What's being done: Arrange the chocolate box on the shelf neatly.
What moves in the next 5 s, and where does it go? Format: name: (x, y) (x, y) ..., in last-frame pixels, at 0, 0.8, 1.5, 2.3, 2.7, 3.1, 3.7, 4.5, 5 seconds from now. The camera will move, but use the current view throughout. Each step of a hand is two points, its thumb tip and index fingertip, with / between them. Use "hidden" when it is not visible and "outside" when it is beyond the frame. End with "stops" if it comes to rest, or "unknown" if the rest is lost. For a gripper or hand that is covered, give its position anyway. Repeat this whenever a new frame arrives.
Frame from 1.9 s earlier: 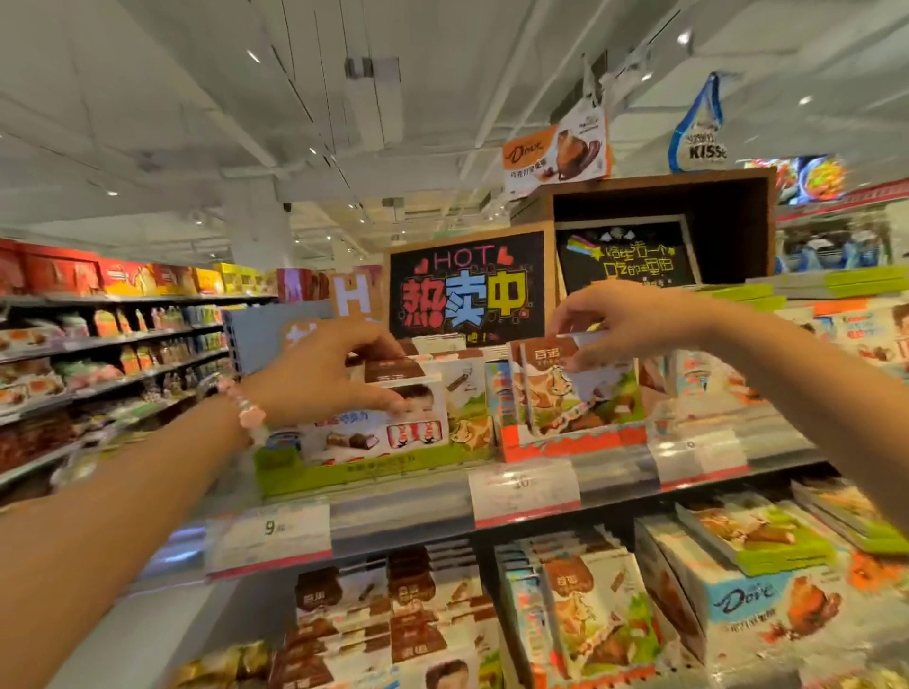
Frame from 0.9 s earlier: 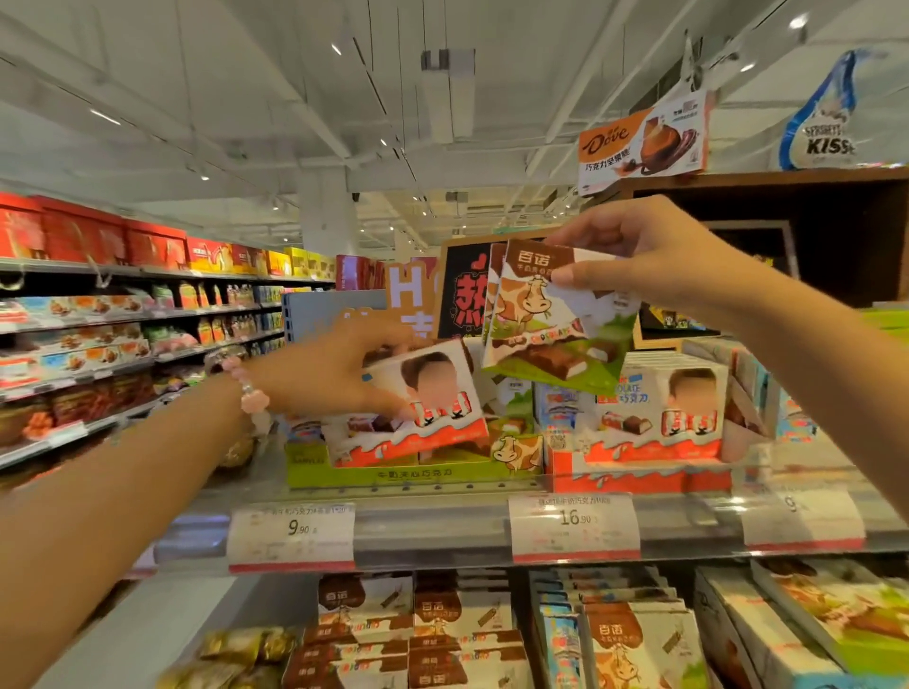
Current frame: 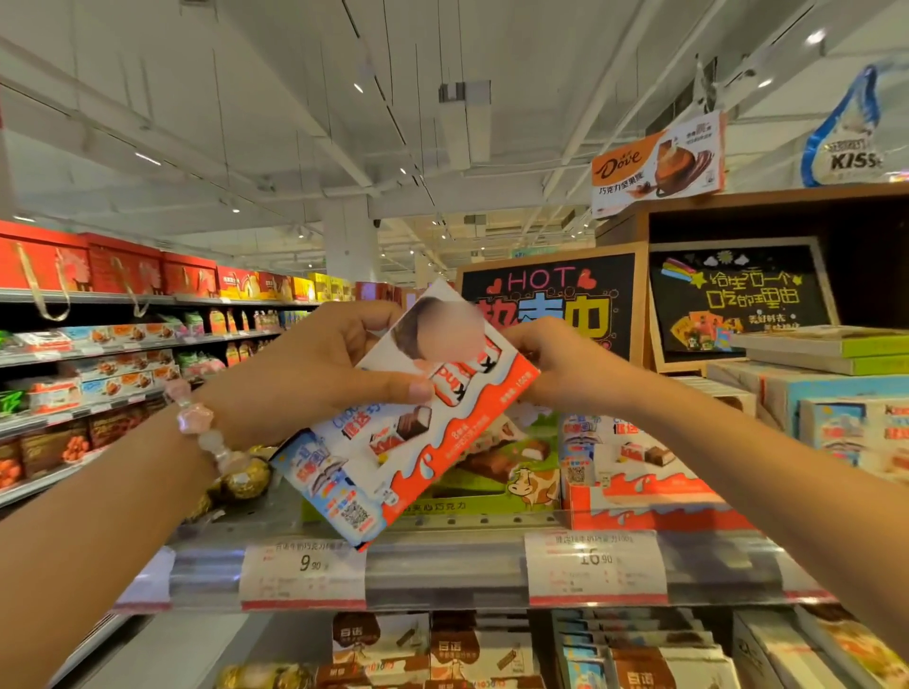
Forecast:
white and red Kinder chocolate box: (405, 415) (526, 432) (663, 420) (657, 452) stops
bunch of cow-print chocolate packs: (497, 433) (493, 435) (489, 436) (488, 444) (488, 444) (490, 449) stops
left hand: (428, 387)/(444, 348) (597, 407)/(543, 375) (495, 428)/(505, 381) (489, 417)/(497, 385) (485, 422)/(498, 373) (475, 459)/(486, 388) (425, 475)/(435, 364) (394, 441)/(370, 417) (404, 418)/(388, 379)
right hand: (472, 388)/(479, 387) (571, 401)/(514, 308) (709, 399)/(687, 385) (695, 427)/(673, 390) (595, 371)/(574, 355) (495, 388)/(480, 398) (440, 373)/(433, 375) (398, 381)/(414, 397) (480, 218)/(465, 217)

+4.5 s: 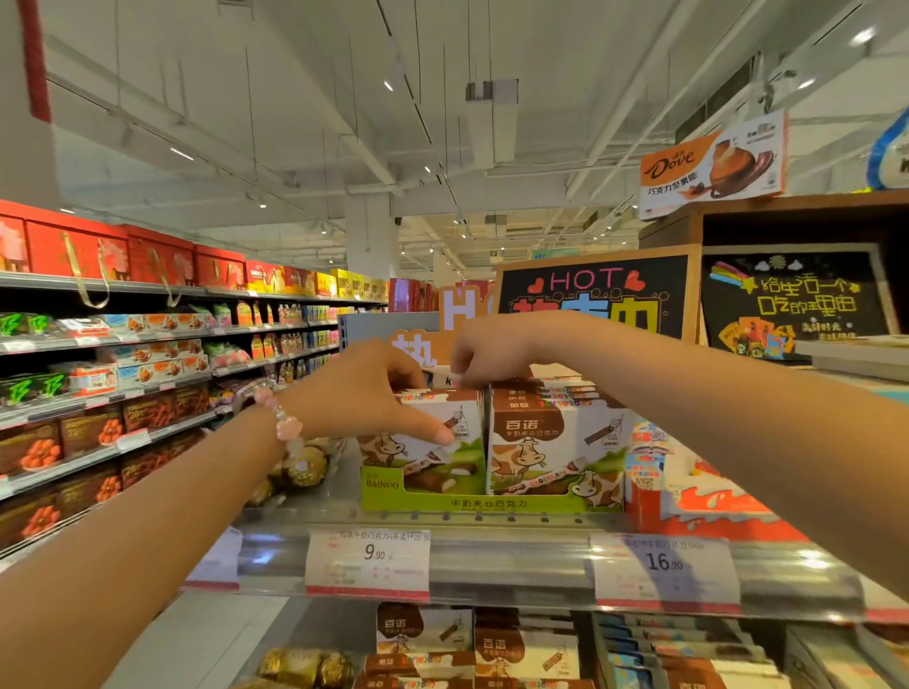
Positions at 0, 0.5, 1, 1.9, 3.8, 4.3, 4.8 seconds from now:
white and red Kinder chocolate box: hidden (533, 252) (759, 279) (751, 408) hidden hidden hidden
stack of green and white chocolate boxes: (859, 355) (859, 355) (859, 355) (859, 355) (859, 355) (896, 350) outside
left hand: (461, 437)/(430, 412) (460, 414)/(442, 375) (637, 320)/(608, 300) (687, 385)/(706, 333) unknown
right hand: (453, 378)/(467, 394) (549, 216)/(531, 215) (759, 224)/(749, 215) (839, 412)/(804, 354) outside outside outside

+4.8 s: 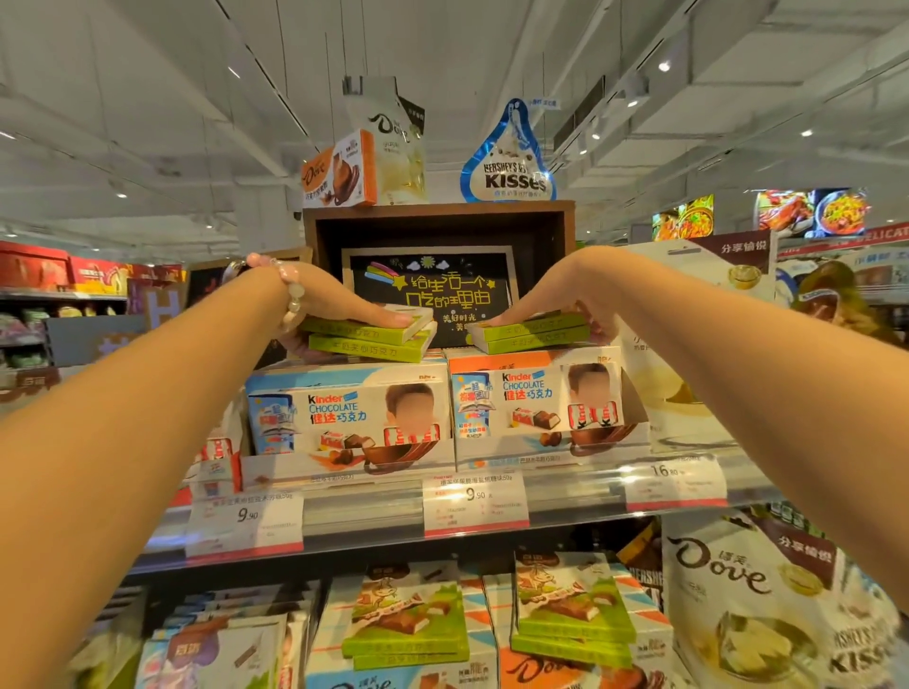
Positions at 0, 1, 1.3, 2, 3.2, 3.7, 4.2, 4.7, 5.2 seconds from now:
stack of green and white chocolate boxes: (369, 335) (90, 250) outside outside outside outside outside (35, 338) (8, 343)
stack of green and white chocolate boxes: (530, 332) (386, 266) (216, 276) outside outside outside stops
left hand: (402, 318)/(362, 332) (81, 260)/(83, 244) outside outside outside outside outside outside outside
right hand: (481, 331)/(541, 328) (405, 259)/(409, 262) (244, 278)/(282, 221) outside outside outside outside (44, 328)/(34, 290) (13, 332)/(2, 295)

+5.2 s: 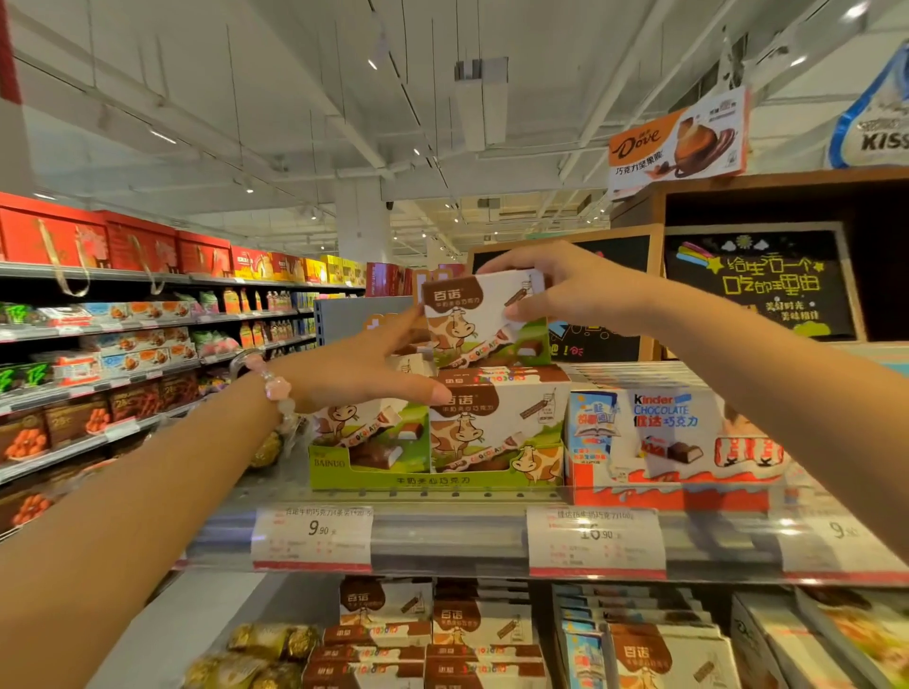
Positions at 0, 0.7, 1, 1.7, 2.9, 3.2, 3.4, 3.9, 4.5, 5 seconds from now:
stack of green and white chocolate boxes: (486, 321) (474, 355) (479, 352) hidden hidden hidden hidden hidden hidden hidden
white and red Kinder chocolate box: outside outside outside outside outside outside outside outside (652, 382) (580, 471)
white and red Kinder chocolate box: hidden hidden hidden outside outside outside outside outside (872, 269) (702, 326)
left hand: (458, 396)/(457, 298) (446, 387)/(451, 361) (451, 394)/(458, 350) (785, 378)/(771, 324) outside outside outside outside (857, 280)/(651, 327) (713, 409)/(594, 423)
right hand: (503, 309)/(475, 272) (496, 341)/(482, 333) (502, 324)/(482, 311) outside/(893, 303) outside outside outside outside (865, 243)/(846, 207) (726, 314)/(711, 270)

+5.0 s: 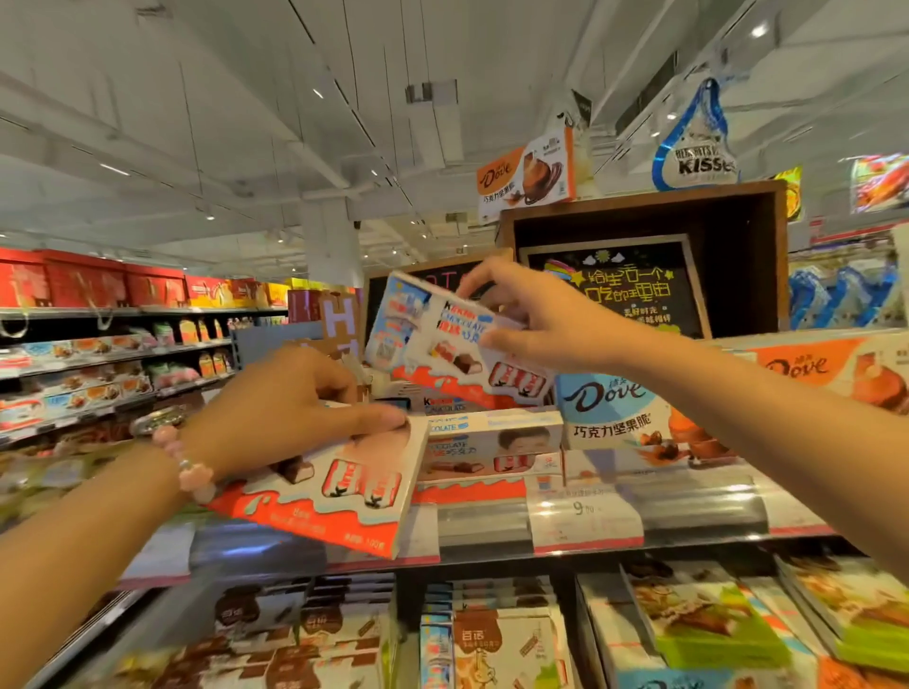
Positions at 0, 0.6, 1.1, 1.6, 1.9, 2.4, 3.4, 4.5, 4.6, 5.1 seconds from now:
white and red Kinder chocolate box: (324, 476) (352, 413) (374, 345) (440, 299) (454, 355) (456, 373) hidden hidden hidden hidden
white and red Kinder chocolate box: (462, 345) (472, 386) (458, 400) stops
blue and white Dove box: (653, 408) (653, 408) (653, 408) (653, 408) (653, 408) (653, 408) (653, 408) (653, 380) (658, 359) (704, 303)
orange and white Dove box: (824, 386) (824, 386) (824, 386) (824, 386) (824, 386) (824, 386) (824, 386) (857, 384) (856, 380) outside
left hand: (402, 418)/(352, 434) (357, 357)/(365, 372) (356, 304)/(379, 290) (397, 283)/(403, 260) (412, 347)/(415, 335) (407, 373)/(426, 358) (606, 358)/(605, 349) (680, 364)/(663, 333) (684, 342)/(668, 313) (750, 276)/(705, 248)
right hand: (479, 334)/(463, 298) (464, 382)/(411, 355) (502, 352)/(437, 300) (494, 280)/(473, 262) (503, 340)/(487, 333) (516, 357)/(503, 357) (697, 317)/(673, 311) (808, 374)/(772, 337) (808, 373)/(778, 339) (825, 285)/(792, 251)

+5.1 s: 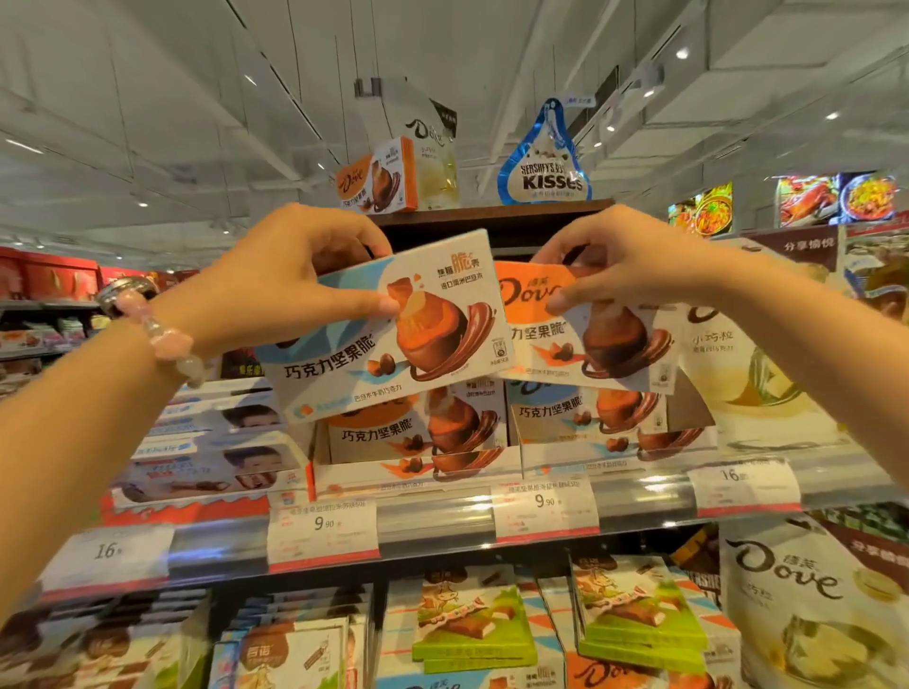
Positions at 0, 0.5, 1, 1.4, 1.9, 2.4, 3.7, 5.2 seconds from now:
blue and white Dove box: (381, 327) (257, 364) (224, 424) (288, 435) (465, 379) (631, 347) (590, 395) (596, 399)
orange and white Dove box: (585, 327) (439, 361) (419, 401) (440, 423) (440, 423) (416, 427) (419, 420) (422, 430)
left hand: (408, 303)/(403, 271) (314, 333)/(302, 304) (286, 408)/(286, 364) (333, 418)/(344, 379) (484, 359)/(460, 301) (460, 409)/(460, 359) (452, 409)/(463, 363) (453, 412)/(464, 360)
right hand: (547, 308)/(525, 274) (397, 345)/(380, 311) (386, 392)/(380, 358) (404, 349)/(385, 338) (492, 356)/(442, 271) (653, 328)/(612, 304) (560, 340)/(550, 335) (454, 367)/(468, 383)

